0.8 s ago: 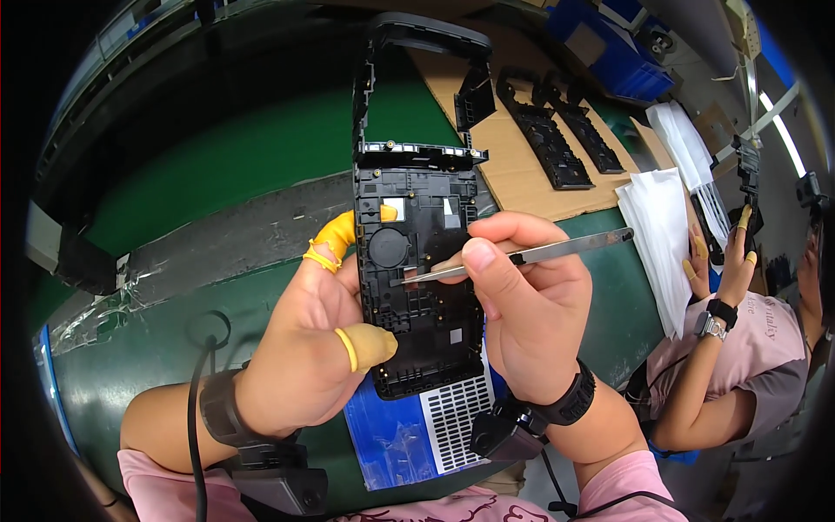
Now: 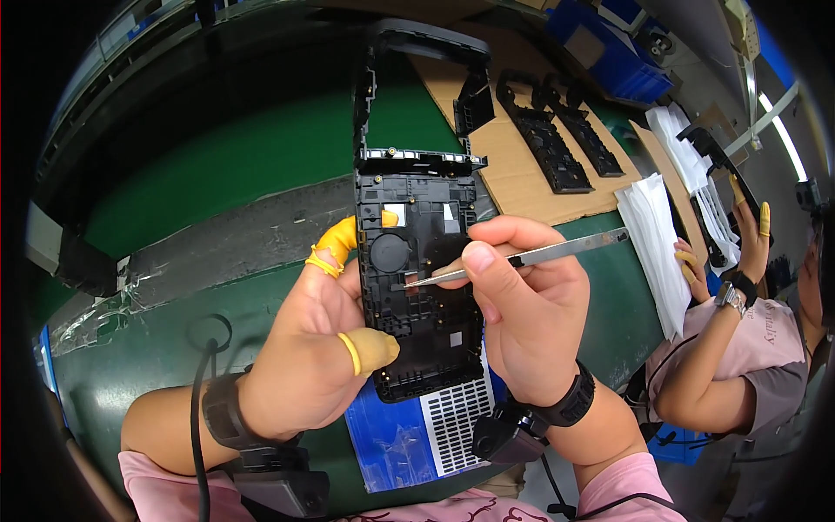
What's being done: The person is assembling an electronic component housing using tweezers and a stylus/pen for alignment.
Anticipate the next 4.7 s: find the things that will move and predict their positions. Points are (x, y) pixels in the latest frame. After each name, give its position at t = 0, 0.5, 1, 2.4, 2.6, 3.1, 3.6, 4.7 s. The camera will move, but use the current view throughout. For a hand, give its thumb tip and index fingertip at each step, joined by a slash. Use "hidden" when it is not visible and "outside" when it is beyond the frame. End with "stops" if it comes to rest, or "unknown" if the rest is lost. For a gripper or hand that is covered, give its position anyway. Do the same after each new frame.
black plastic housing: (417, 232) (410, 241) (290, 111) (247, 83) stops
black plastic housing: (543, 140) (543, 140) (543, 140) (402, 144) (413, 148) (466, 202) (474, 203) (386, 101)
metal tweezers: (518, 260) (522, 256) (593, 232) (545, 253) (547, 253) (559, 274) (558, 280) (538, 255)
left hand: (402, 354)/(389, 215) (392, 277)/(394, 226) (278, 77)/(260, 82) (330, 127)/(361, 132) (342, 150)/(371, 136) (400, 203)/(427, 189) (412, 202)/(438, 192) (344, 151)/(335, 96)
right hand: (478, 258)/(477, 228) (502, 239)/(497, 220) (576, 216)/(568, 213) (504, 254)/(506, 248) (508, 254)/(508, 244) (512, 286)/(514, 254) (509, 292)/(513, 255) (499, 255)/(498, 249)

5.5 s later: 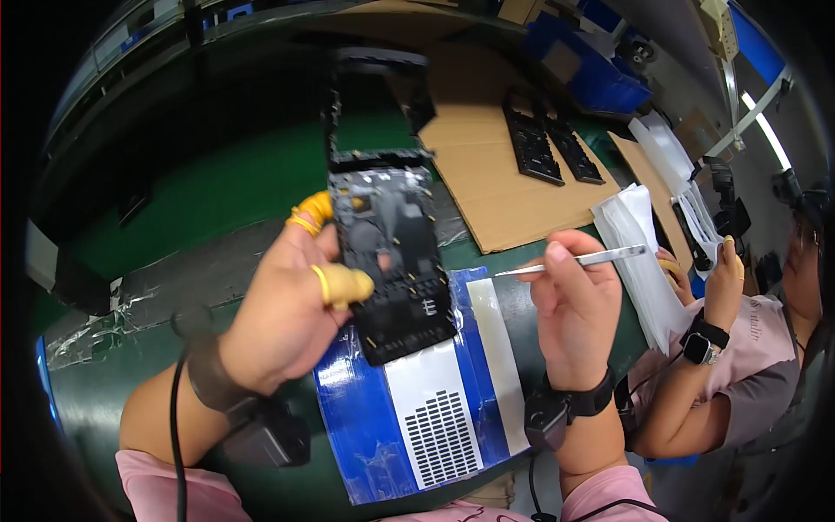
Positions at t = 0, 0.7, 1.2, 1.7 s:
black plastic housing: (386, 215) (439, 273) (440, 272) (401, 254)
metal tweezers: (574, 261) (525, 304) (526, 301) (537, 275)
left hand: (364, 284)/(369, 193) (418, 358)/(419, 256) (420, 358)/(418, 254) (392, 289)/(390, 234)
right hand: (552, 251)/(553, 234) (478, 313)/(481, 281) (481, 309)/(484, 277) (517, 271)/(512, 251)

